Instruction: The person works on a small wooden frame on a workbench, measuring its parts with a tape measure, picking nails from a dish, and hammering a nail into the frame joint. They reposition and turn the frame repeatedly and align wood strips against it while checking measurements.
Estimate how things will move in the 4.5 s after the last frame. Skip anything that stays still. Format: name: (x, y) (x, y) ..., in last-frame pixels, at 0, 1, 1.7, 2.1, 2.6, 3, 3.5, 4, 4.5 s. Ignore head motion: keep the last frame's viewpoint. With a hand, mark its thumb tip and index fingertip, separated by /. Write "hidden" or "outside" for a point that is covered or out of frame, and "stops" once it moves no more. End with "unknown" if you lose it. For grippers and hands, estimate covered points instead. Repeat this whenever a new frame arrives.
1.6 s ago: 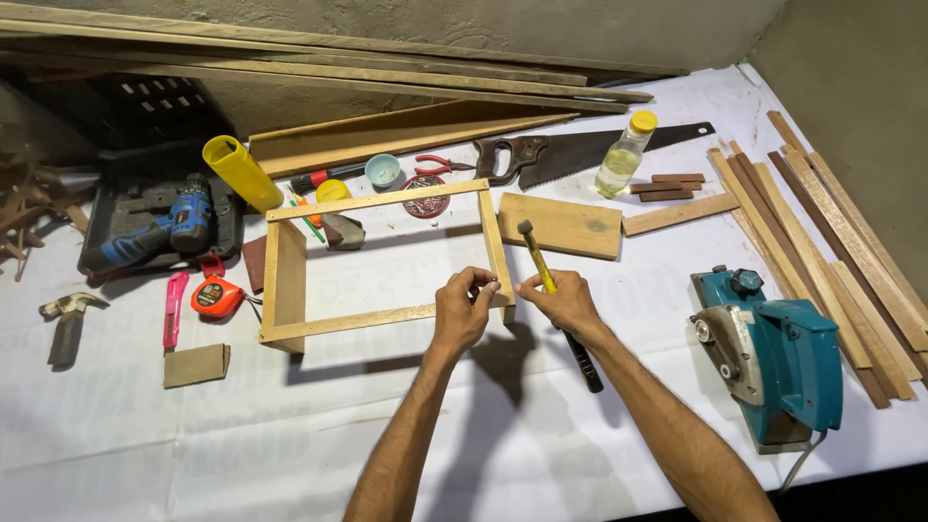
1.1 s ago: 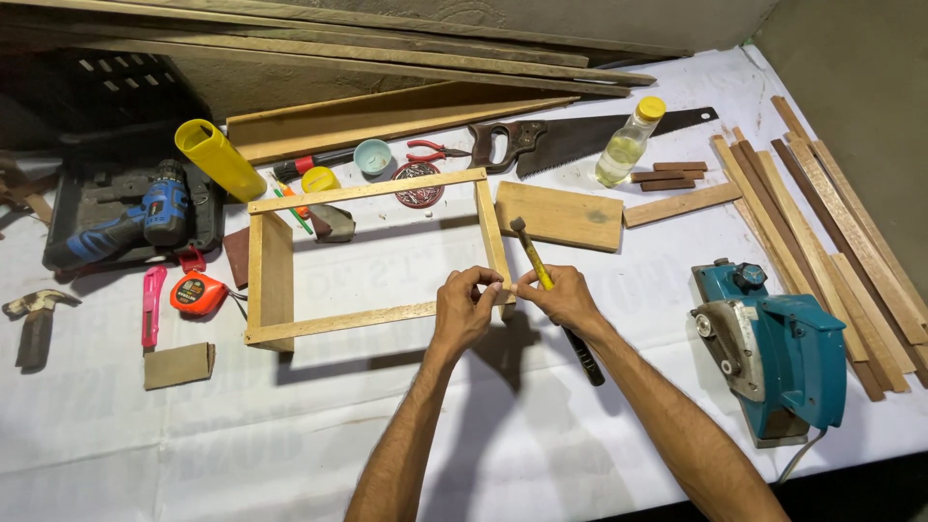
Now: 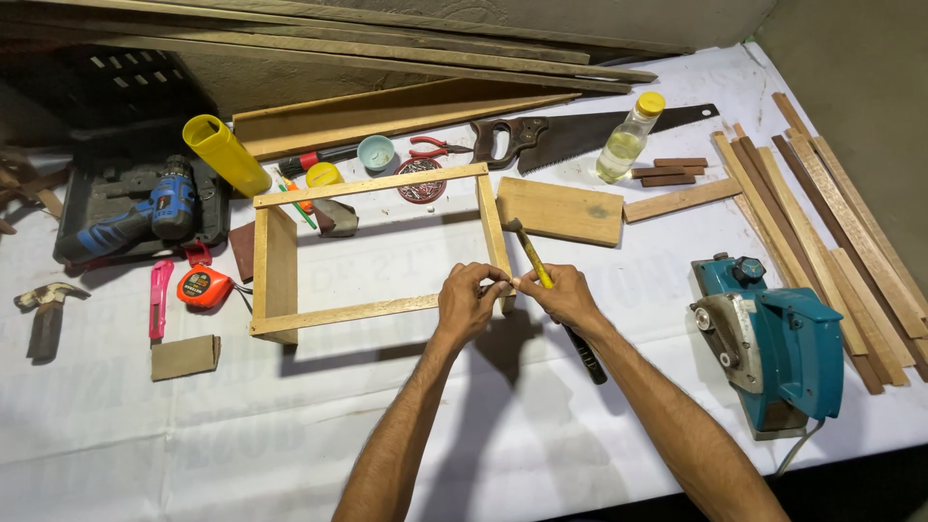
hammer with yellow and black handle: (558, 300) (602, 301) (573, 315) (586, 304) (585, 302) (578, 306) (568, 318) (572, 313) (600, 325)
right hand: (515, 282)/(523, 291) (571, 297)/(565, 269) (552, 311)/(538, 270) (568, 290)/(566, 245) (568, 292)/(568, 246) (560, 297)/(556, 253) (549, 313)/(537, 271) (552, 308)/(542, 271) (581, 312)/(582, 287)

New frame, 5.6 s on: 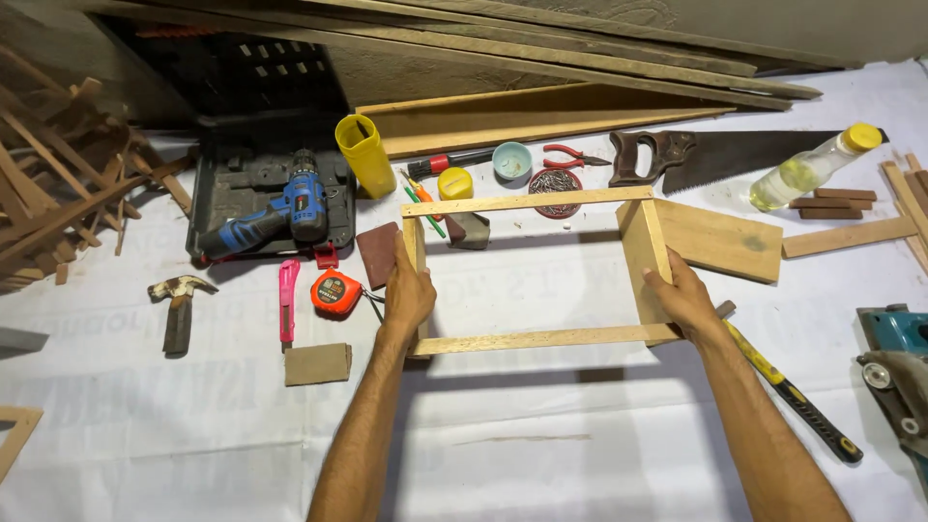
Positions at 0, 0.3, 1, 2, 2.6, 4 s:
small wooden frame: (534, 273) (535, 273) (534, 276) (558, 272) (561, 269) (580, 286)
hammer with yellow and black handle: (783, 383) (783, 383) (783, 383) (809, 368) (828, 372) (694, 302)
left hand: (427, 271)/(393, 232) (429, 276)/(399, 235) (436, 271)/(400, 236) (660, 292)/(652, 284) (662, 300)/(644, 310) (595, 303)/(590, 298)
right hand: (646, 273)/(654, 245) (648, 273)/(654, 243) (649, 272)/(658, 248) (776, 346)/(779, 331) (788, 358)/(778, 333) (703, 303)/(697, 293)

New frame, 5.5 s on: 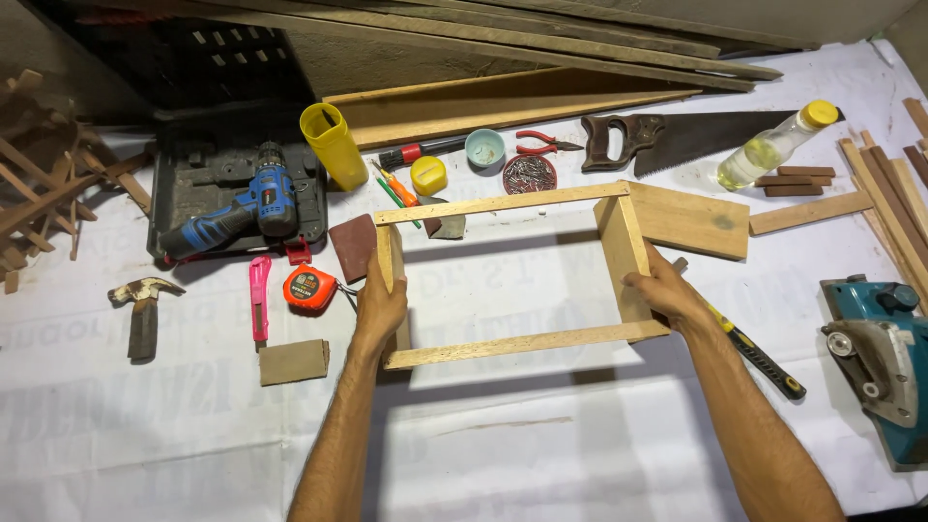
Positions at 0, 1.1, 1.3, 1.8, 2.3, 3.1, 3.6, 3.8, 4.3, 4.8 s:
small wooden frame: (515, 276) (513, 293) (513, 293) (513, 293) (513, 293) (513, 293) (513, 293) (513, 293) (513, 293) (524, 295)
small metal nail: hidden hidden hidden hidden hidden hidden (581, 152) (592, 184) (446, 261) (346, 322)
left hand: (402, 279)/(376, 246) (488, 184)/(483, 179) (506, 170)/(514, 169) (512, 172)/(521, 167) (525, 162)/(526, 156) (513, 172)/(528, 160) (580, 156)/(573, 135) (589, 188)/(581, 160) (439, 266)/(430, 265) (346, 325)/(341, 326)
right hand: (626, 280)/(632, 237) (579, 174)/(586, 163) (580, 168)/(582, 159) (578, 170)/(578, 166) (582, 171)/(583, 168) (588, 170)/(588, 166) (607, 155)/(600, 152) (604, 185)/(592, 181) (458, 269)/(455, 274) (442, 395)/(438, 376)

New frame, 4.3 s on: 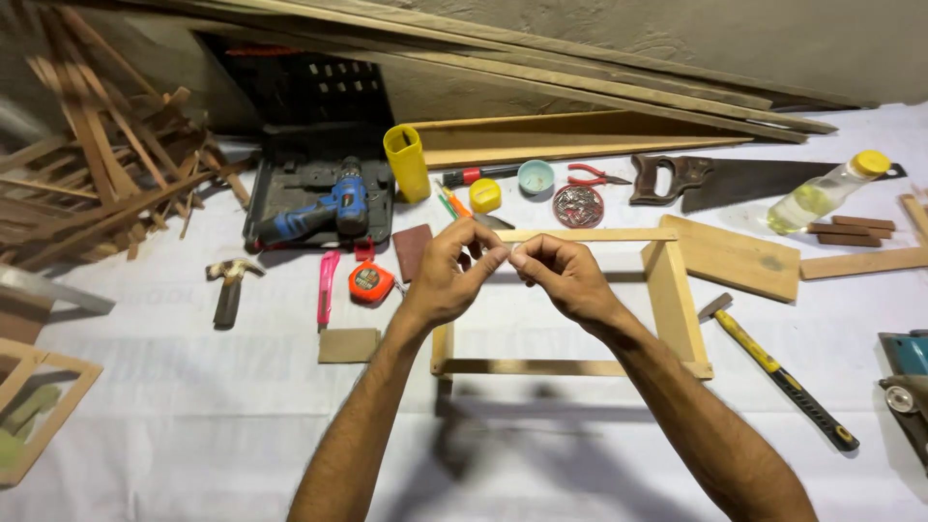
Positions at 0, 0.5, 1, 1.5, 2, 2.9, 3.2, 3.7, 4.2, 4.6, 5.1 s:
hammer with yellow and black handle: (779, 374) (779, 374) (779, 374) (779, 374) (779, 374) (787, 372) (786, 374) (813, 313) (804, 278) (785, 265) (774, 260)
small metal nail: (509, 251) (410, 305) (444, 286) (563, 256) (648, 302) (662, 322) (657, 310) (678, 234) (681, 229) (677, 230) (672, 235)
left hand: (504, 253)/(496, 252) (410, 307)/(406, 309) (443, 286)/(440, 285) (560, 256)/(559, 254) (644, 304)/(643, 302) (664, 326)/(655, 326) (654, 312)/(652, 309) (675, 233)/(669, 230) (676, 226)/(672, 223) (672, 230)/(670, 226) (670, 233)/(667, 229)
right hand: (518, 260)/(514, 266) (486, 383)/(484, 368) (493, 375)/(490, 352) (652, 309)/(649, 301) (715, 319)/(710, 305) (761, 370)/(759, 344) (766, 366)/(762, 352) (786, 296)/(764, 286) (780, 265)/(757, 254) (760, 252)/(736, 239) (750, 260)/(732, 225)

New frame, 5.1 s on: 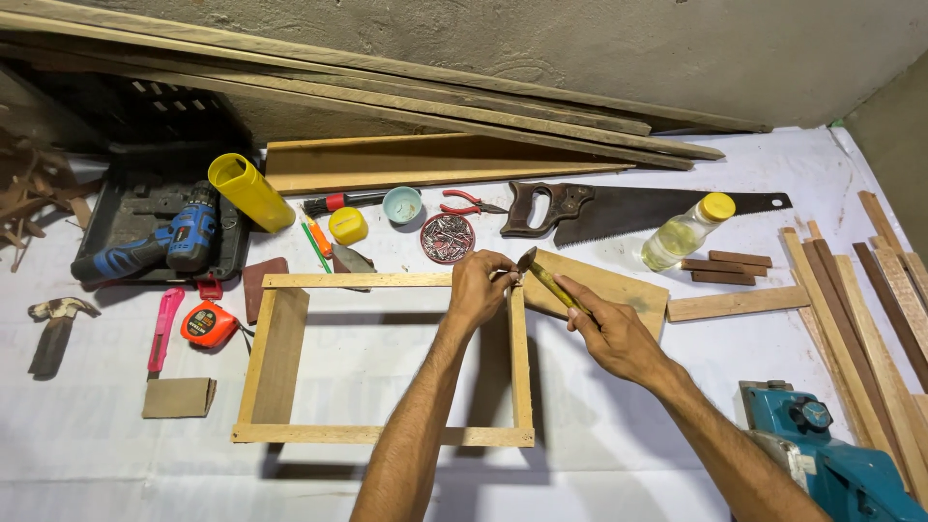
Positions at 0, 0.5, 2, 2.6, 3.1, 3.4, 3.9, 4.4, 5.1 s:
hammer with yellow and black handle: (587, 319) (585, 317) (577, 313) (579, 318) (574, 311) (579, 318) (629, 375) (634, 386) (647, 388)
left hand: (515, 273)/(513, 269) (515, 274)/(513, 270) (514, 282)/(501, 255) (514, 282)/(502, 256) (515, 281)/(502, 255) (513, 280)/(501, 255) (512, 283)/(503, 262) (458, 322)/(446, 295) (252, 357)/(239, 347)
right hand: (572, 314)/(560, 273) (573, 316)/(557, 274) (566, 312)/(546, 269) (563, 317)/(544, 275) (560, 311)/(546, 268) (566, 313)/(555, 274) (605, 371)/(609, 352) (590, 373)/(592, 359) (382, 362)/(382, 351)

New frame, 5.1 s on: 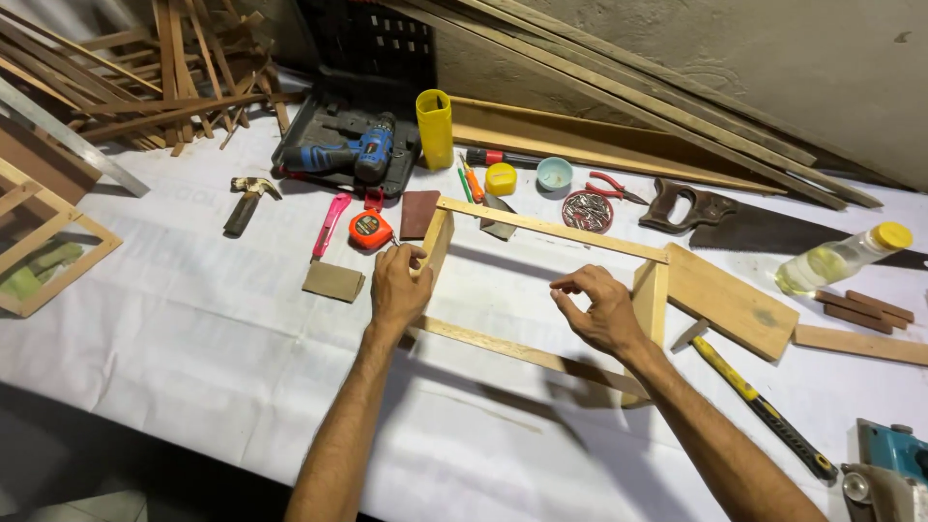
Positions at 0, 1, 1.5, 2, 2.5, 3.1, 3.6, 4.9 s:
orange tape measure: (370, 229) (363, 232) (476, 257) (654, 350) (757, 356) (718, 377) (677, 406) (629, 408)
left hand: (428, 268)/(420, 257) (383, 243)/(345, 209) (485, 289)/(466, 213) (640, 384)/(648, 308) (713, 364)/(753, 319) (676, 254)/(667, 254) (667, 255)/(656, 251) (600, 263)/(597, 274)
right hand: (555, 295)/(555, 286) (471, 254)/(474, 247) (520, 226)/(459, 251) (687, 321)/(630, 324) (778, 332)/(729, 323) (735, 332)/(702, 339) (695, 358)/(678, 378) (630, 369)/(615, 366)

